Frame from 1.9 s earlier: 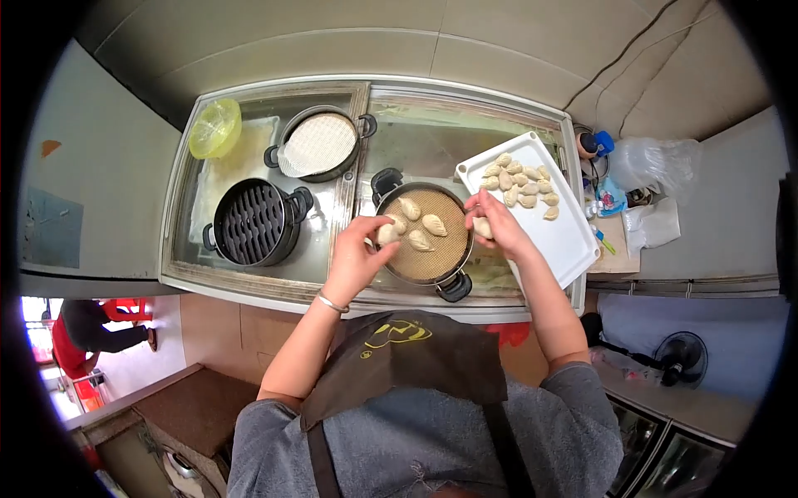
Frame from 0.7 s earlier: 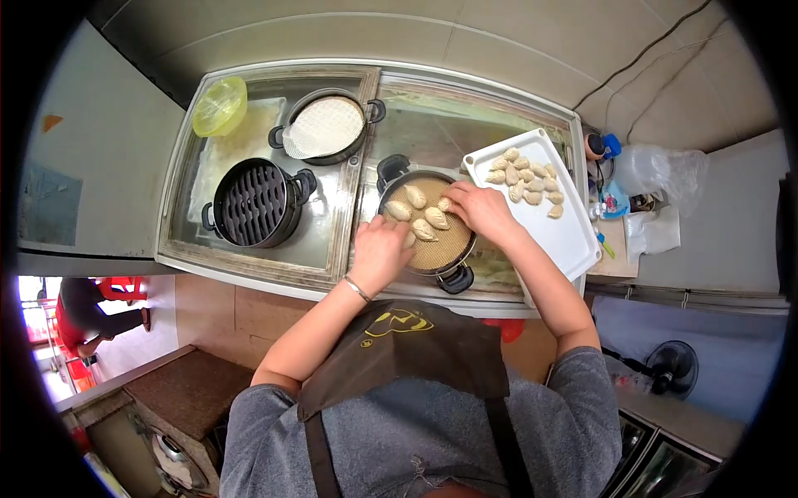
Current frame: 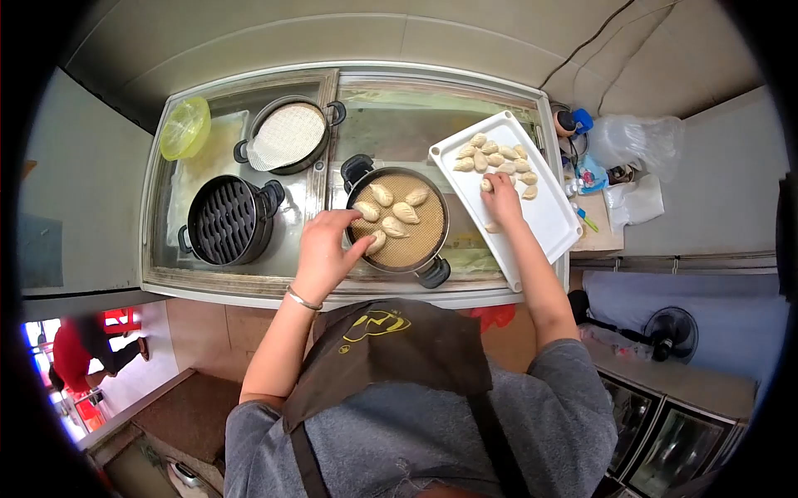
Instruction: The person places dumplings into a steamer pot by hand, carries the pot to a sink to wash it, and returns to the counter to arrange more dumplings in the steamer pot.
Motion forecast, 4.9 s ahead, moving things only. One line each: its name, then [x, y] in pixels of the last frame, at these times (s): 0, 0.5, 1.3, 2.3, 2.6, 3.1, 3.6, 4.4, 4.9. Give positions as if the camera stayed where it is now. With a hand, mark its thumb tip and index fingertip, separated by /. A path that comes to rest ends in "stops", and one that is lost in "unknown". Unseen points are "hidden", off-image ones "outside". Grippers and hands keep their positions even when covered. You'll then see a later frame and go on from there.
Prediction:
pleated dumpling: [486, 184] [451, 199] [412, 245] stops
pleated dumpling: [493, 227] [493, 227] [493, 227] [496, 199] [441, 216] [423, 224] stops
left hand: [371, 240]/[360, 218] [348, 236]/[337, 217] [346, 237]/[335, 222] [332, 235]/[321, 220] [334, 238]/[325, 224] [291, 245]/[282, 232] [196, 243]/[183, 245] [178, 248]/[183, 242] [161, 235]/[175, 236]
right hand: [489, 192]/[487, 178] [456, 203]/[444, 191] [423, 254]/[418, 236] [497, 207]/[496, 196] [443, 227]/[440, 210] [431, 234]/[432, 217] [458, 207]/[464, 193] [467, 222]/[470, 208] [476, 227]/[479, 213]

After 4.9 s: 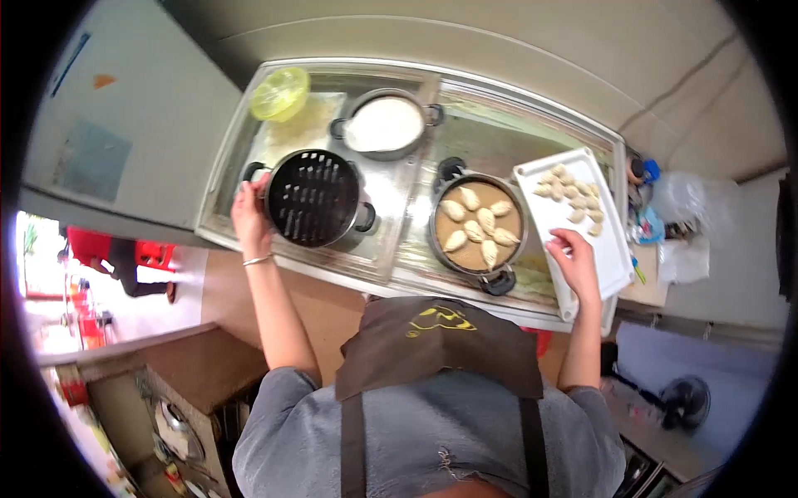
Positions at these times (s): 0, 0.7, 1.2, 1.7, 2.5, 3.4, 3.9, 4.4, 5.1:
black slotted steamer tier: [312, 198] [488, 227] [482, 217] stops
left hand: [245, 182]/[259, 186] [451, 163]/[448, 171] [444, 154]/[442, 162] [452, 158]/[455, 162] [451, 157]/[450, 171] [432, 193]/[434, 191] [426, 193]/[430, 191] [402, 183]/[403, 180] [389, 181]/[389, 179]
right hand: [550, 246]/[555, 234] [523, 287]/[514, 300] [517, 280]/[505, 284] [517, 283]/[510, 285] [515, 280]/[509, 279] [449, 210]/[462, 206] [454, 202]/[468, 205] [583, 202]/[530, 199] [525, 299]/[540, 305]

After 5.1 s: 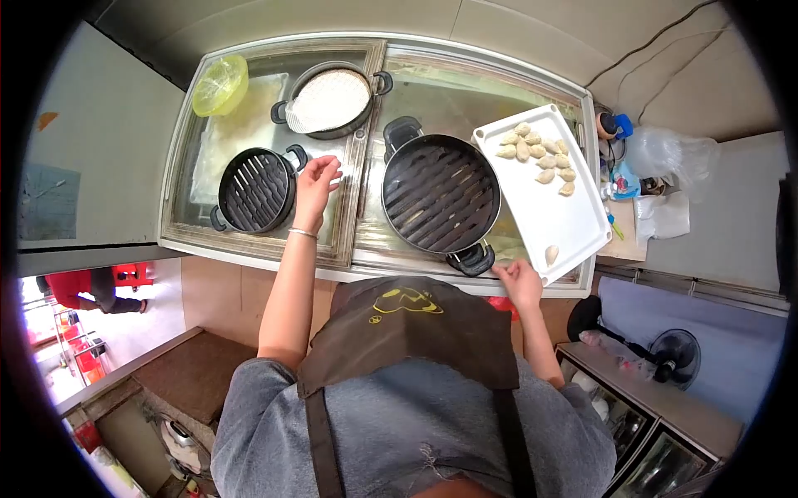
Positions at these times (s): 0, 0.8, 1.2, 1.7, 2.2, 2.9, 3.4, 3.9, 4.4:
left hand: [334, 162]/[335, 159] [337, 164]/[338, 160] [349, 159]/[351, 156] [510, 274]/[533, 246] [500, 269]/[513, 245] [509, 262]/[510, 250] [497, 254]/[506, 244] [470, 228]/[487, 225] [427, 220]/[451, 204]
right hand: [497, 270]/[514, 274] [596, 274]/[560, 266] [606, 269]/[562, 268] [535, 234]/[474, 264] [536, 231]/[475, 259] [527, 238]/[487, 247] [530, 238]/[496, 252] [525, 241]/[513, 267] [524, 241]/[511, 272]

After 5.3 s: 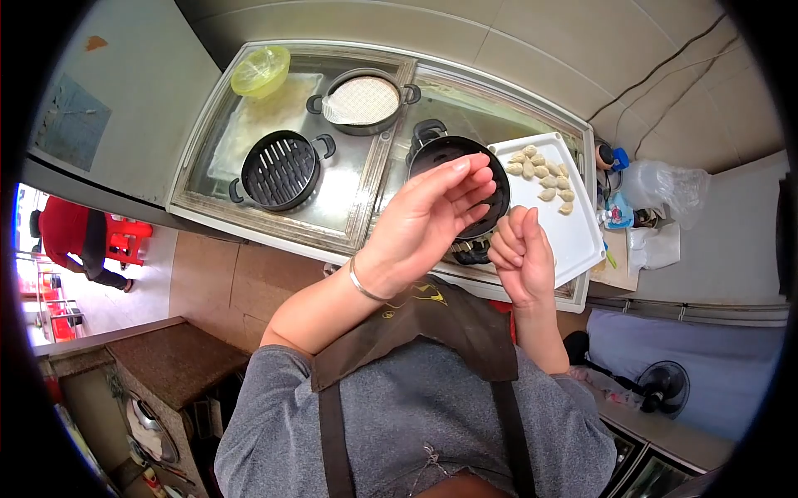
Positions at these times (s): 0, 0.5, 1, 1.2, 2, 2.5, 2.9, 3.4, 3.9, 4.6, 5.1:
black slotted steamer tier: [458, 182] [458, 188] [457, 186] [456, 186] [565, 354] outside outside outside outside outside outside
left hand: [453, 166]/[477, 157] [261, 204]/[270, 188] [238, 197]/[243, 183] [228, 187]/[235, 174] [278, 177]/[292, 172] [468, 482]/[475, 485] outside outside outside outside outside
right hand: [540, 205]/[523, 237] [498, 209]/[506, 220] [505, 207]/[504, 223] [493, 230]/[483, 244] [539, 421]/[518, 418] outside outside outside outside outside outside

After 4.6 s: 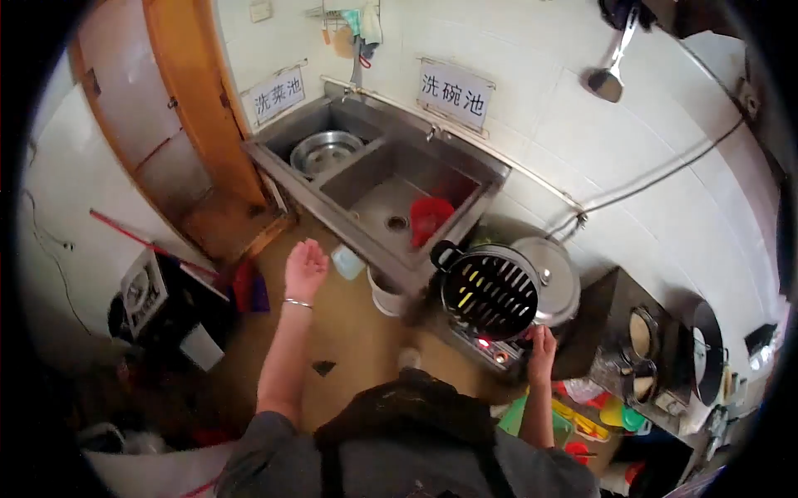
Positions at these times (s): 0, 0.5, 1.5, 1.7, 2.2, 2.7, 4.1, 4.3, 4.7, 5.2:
black slotted steamer tier: [489, 293] [480, 181] [442, 170] [442, 170] [415, 166] [407, 180] [420, 157] [420, 155] [414, 149] [421, 158]
left hand: [299, 239]/[307, 236] [402, 136]/[399, 147] [432, 165]/[433, 167] [431, 163]/[430, 169] [406, 149]/[406, 163] [395, 160]/[394, 171] [410, 144]/[415, 156] [409, 143]/[412, 153] [399, 146]/[405, 152] [409, 144]/[405, 150]
right hand: [541, 325]/[530, 339] [503, 199]/[494, 212] [449, 178]/[441, 184] [448, 179]/[440, 184] [437, 174]/[439, 177] [432, 156]/[432, 159] [412, 153]/[417, 146] [419, 153]/[420, 144] [420, 153]/[425, 142] [434, 169]/[443, 170]

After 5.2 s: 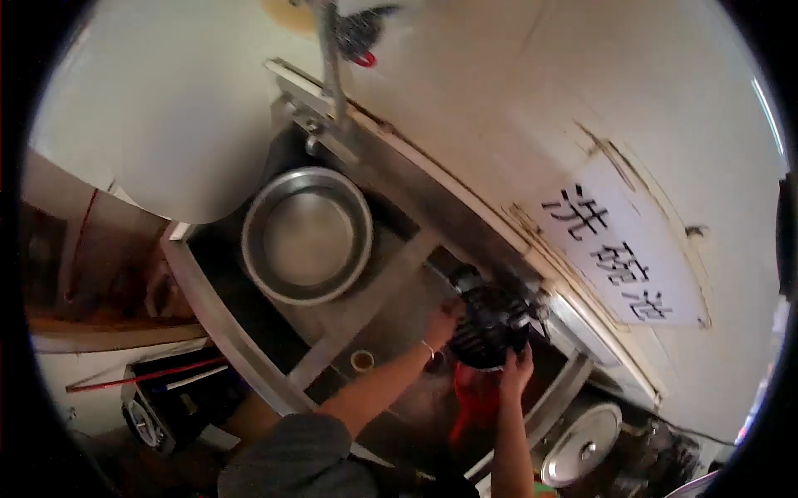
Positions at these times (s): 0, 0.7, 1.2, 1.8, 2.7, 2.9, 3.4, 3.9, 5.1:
left hand: [471, 306]/[459, 301] [503, 331]/[499, 299] [504, 342]/[487, 298] [500, 335]/[498, 309] [469, 352]/[463, 346] [494, 314]/[491, 307] [510, 341]/[517, 303] [475, 389]/[474, 371] [474, 370]/[484, 346]
right hand: [508, 352]/[522, 343] [501, 345]/[500, 344] [507, 353]/[514, 349] [509, 348]/[514, 343] [518, 346]/[532, 340] [517, 347]/[532, 342] [518, 351]/[528, 348] [506, 349]/[514, 342] [499, 342]/[505, 326]

